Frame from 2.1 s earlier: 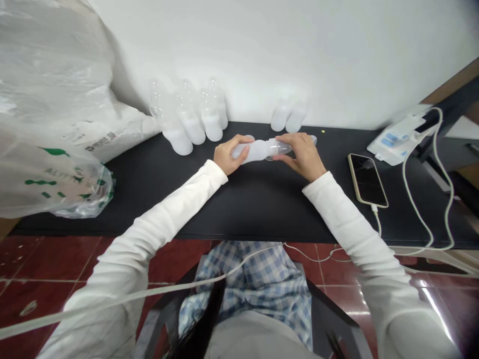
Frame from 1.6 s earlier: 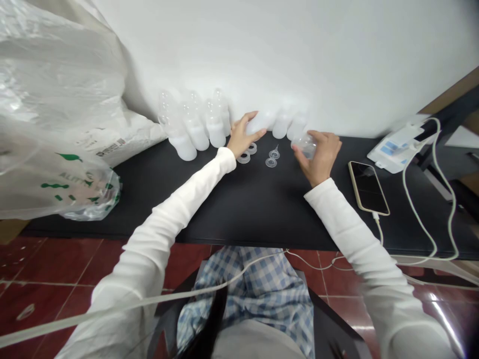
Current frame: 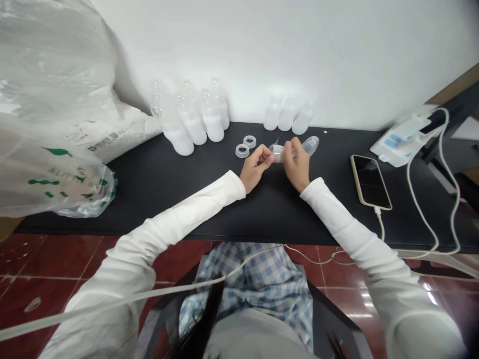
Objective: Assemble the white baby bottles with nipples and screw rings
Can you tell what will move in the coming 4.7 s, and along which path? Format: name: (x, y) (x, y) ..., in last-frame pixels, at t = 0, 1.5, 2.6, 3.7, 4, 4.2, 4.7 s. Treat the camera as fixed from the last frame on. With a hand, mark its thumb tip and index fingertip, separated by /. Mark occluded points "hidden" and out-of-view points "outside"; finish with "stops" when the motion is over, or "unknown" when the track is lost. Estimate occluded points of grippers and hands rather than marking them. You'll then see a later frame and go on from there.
clear bottle cap: (287, 154) (283, 155) (283, 154) (278, 154) (276, 153) (278, 150) (317, 136)
translucent screw ring: (277, 154) (274, 155) (274, 150) (267, 152) (262, 155) (262, 151) (254, 144)
clear silicone nipple: hidden hidden hidden hidden (271, 153) (270, 151) (263, 144)
left hand: (277, 154)/(270, 161) (267, 164)/(267, 161) (267, 158)/(266, 155) (266, 156)/(259, 156) (264, 143)/(258, 156) (266, 146)/(260, 152) (253, 144)/(250, 149)
right hand: (287, 142)/(287, 154) (279, 141)/(285, 156) (286, 142)/(273, 147) (266, 164)/(270, 152) (280, 155)/(273, 160) (275, 156)/(271, 152) (307, 133)/(316, 127)

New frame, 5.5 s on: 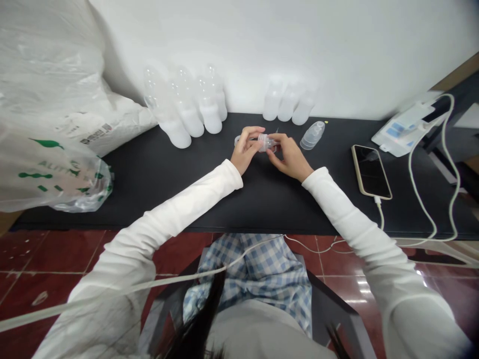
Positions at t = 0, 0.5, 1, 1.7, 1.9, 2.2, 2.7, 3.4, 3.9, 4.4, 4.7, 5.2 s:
white baby bottle body: (175, 131) (175, 131) (175, 131) (175, 131) (175, 131) (175, 131) (175, 131) (221, 129) (260, 144) (255, 153) stops
translucent screw ring: (263, 143) (262, 153) (259, 145) (256, 142) (255, 142) (254, 142) stops
clear silicone nipple: (272, 145) (269, 151) (286, 143) stops
clear bottle cap: (153, 98) (153, 98) (153, 98) (153, 98) (153, 98) (153, 98) (153, 98) (247, 123) (293, 142) (286, 150) (281, 147) (284, 144)
translucent screw ring: hidden hidden hidden hidden hidden hidden hidden (238, 126) (279, 144) (273, 151) (269, 147) (272, 145)
left hand: (266, 140)/(263, 133) (266, 134)/(258, 153) (268, 150)/(265, 138) (254, 148)/(252, 143) (253, 148)/(255, 134) (252, 149)/(255, 134) (212, 118)/(175, 94) (224, 139)/(217, 119) (261, 152)/(266, 133) (259, 166)/(263, 142) (254, 162)/(257, 140) (259, 160)/(259, 138)
right hand: (266, 153)/(265, 141) (269, 154)/(267, 159) (291, 146)/(286, 140) (287, 143)/(282, 139) (289, 142)/(284, 136) (288, 144)/(282, 138) (289, 142)/(284, 138) (282, 140)/(279, 129) (285, 129)/(284, 143) (271, 155)/(272, 142) (275, 151)/(265, 153) (271, 153)/(270, 146)

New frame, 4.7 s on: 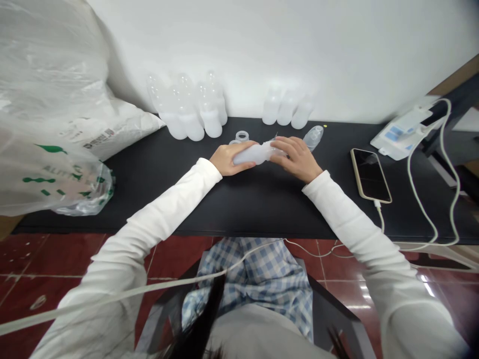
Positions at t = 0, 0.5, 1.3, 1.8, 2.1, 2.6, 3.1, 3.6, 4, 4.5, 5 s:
white baby bottle body: (250, 155) (253, 153) (252, 141) (255, 106) (259, 106) stops
clear bottle cap: (280, 151) (284, 147) (299, 144) (308, 138) (311, 137) (297, 142) (282, 152) (268, 153) (278, 148) (274, 152) (273, 148)
translucent screw ring: (268, 151) (271, 148) (286, 140) (298, 131) (302, 131) (284, 141) (268, 152) (256, 151) (268, 146) (261, 149) (262, 147)
left hand: (254, 165)/(256, 144) (258, 164)/(258, 141) (255, 154)/(248, 128) (261, 110)/(252, 101) (263, 110)/(255, 101) (278, 143)/(278, 147) (267, 147)/(259, 159) (255, 137)/(249, 153) (267, 148)/(262, 154) (258, 141)/(250, 155) (261, 142)/(256, 150)
right hand: (275, 155)/(265, 156) (270, 157)/(269, 150) (286, 143)/(282, 146) (287, 140)/(303, 122) (291, 140)/(306, 121) (286, 139)/(294, 131) (270, 145)/(280, 151) (272, 158)/(257, 159) (266, 155)/(270, 140) (268, 157)/(259, 151) (264, 164)/(262, 149)

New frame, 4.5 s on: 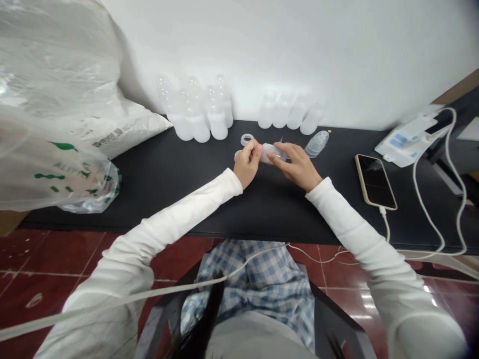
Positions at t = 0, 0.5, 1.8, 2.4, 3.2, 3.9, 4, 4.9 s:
clear bottle cap: (279, 156) (279, 152) (282, 152) (277, 160) (316, 141) (325, 137) (324, 137) (330, 135)
translucent screw ring: (266, 153) (267, 150) (270, 150) (264, 154) (233, 141) (239, 138) (242, 138) (264, 162)
clear silicone nipple: hidden hidden hidden hidden hidden (245, 138) (249, 139) (271, 163)
left hand: (265, 144)/(255, 158) (267, 145)/(262, 153) (272, 150)/(265, 154) (264, 139)/(253, 153) (232, 127)/(228, 137) (241, 134)/(232, 140) (248, 140)/(237, 141) (272, 157)/(261, 162)
right hand: (273, 160)/(264, 155) (269, 167)/(267, 152) (271, 164)/(274, 144) (272, 165)/(263, 171) (306, 138)/(316, 126) (316, 139)/(329, 124) (311, 140)/(323, 120) (266, 166)/(267, 168)

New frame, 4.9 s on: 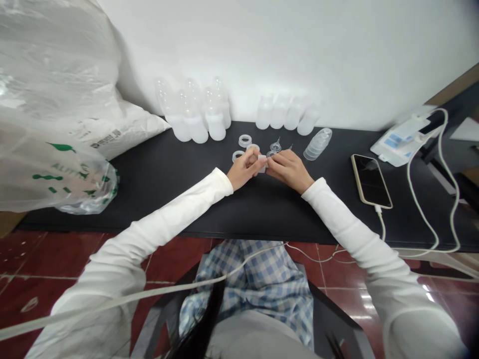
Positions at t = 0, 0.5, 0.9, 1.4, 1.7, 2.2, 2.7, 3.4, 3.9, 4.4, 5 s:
white baby bottle body: (198, 128) (198, 128) (198, 128) (198, 128) (198, 128) (198, 128) (198, 128) (195, 122) (198, 121) (255, 152) (251, 156)
translucent screw ring: (261, 163) (261, 170) (241, 140) (230, 142) (233, 148) hidden hidden (232, 148) stops
clear silicone nipple: (268, 164) (269, 167) (297, 137) (298, 151) (297, 156) hidden hidden hidden hidden hidden hidden
clear bottle cap: (185, 99) (185, 99) (185, 99) (185, 99) (185, 99) (185, 99) (185, 99) (185, 99) (194, 93) (288, 156) (283, 153)
translucent screw ring: hidden hidden hidden hidden hidden hidden hidden (188, 107) (195, 104) (276, 154) (271, 154)
left hand: (269, 157)/(259, 163) (267, 152)/(255, 164) (246, 139)/(234, 137) (232, 137)/(226, 135) (234, 142)/(236, 143) (255, 159)/(263, 150) (249, 155)/(256, 148) (204, 136)/(176, 116) (209, 130)/(187, 117) (251, 155)/(259, 149) (252, 165)/(256, 143)
right hand: (264, 166)/(265, 168) (271, 163)/(267, 171) (301, 143)/(296, 139) (306, 150)/(298, 148) (302, 154)/(298, 148) (271, 161)/(266, 156) (283, 159)/(279, 157) (281, 156)/(277, 156) (279, 156)/(274, 156) (276, 157)/(275, 150) (277, 158)/(268, 154)

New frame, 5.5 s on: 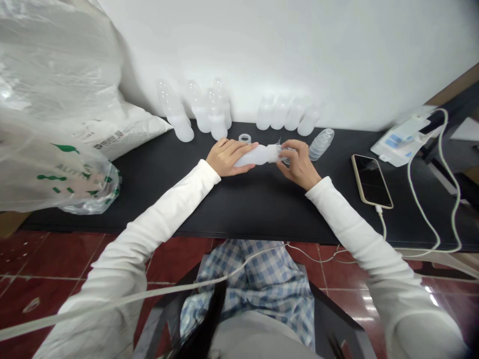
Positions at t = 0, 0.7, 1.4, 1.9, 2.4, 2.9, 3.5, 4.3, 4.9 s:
white baby bottle body: (251, 156) (253, 152) (264, 124) (271, 122) stops
clear bottle cap: (287, 154) (288, 152) (307, 144) (307, 143) (288, 157) (277, 156) (279, 150) (280, 150) (286, 144)
translucent screw ring: (273, 154) (276, 152) (297, 139) (297, 138) (276, 157) (265, 155) (288, 150) (290, 149) (274, 147)
left hand: (253, 165)/(254, 145) (253, 162)/(251, 139) (266, 132)/(259, 124) (265, 132)/(264, 124) (276, 153)/(271, 159) (261, 146)/(257, 158) (261, 150)/(260, 159) (263, 152)/(262, 161) (274, 160)/(266, 143)
right hand: (274, 161)/(273, 154) (286, 153)/(278, 153) (290, 147)/(306, 132) (292, 143)/(307, 131) (277, 151)/(287, 157) (265, 161)/(273, 155) (273, 164)/(264, 168) (276, 154)/(277, 143) (296, 138)/(286, 141)

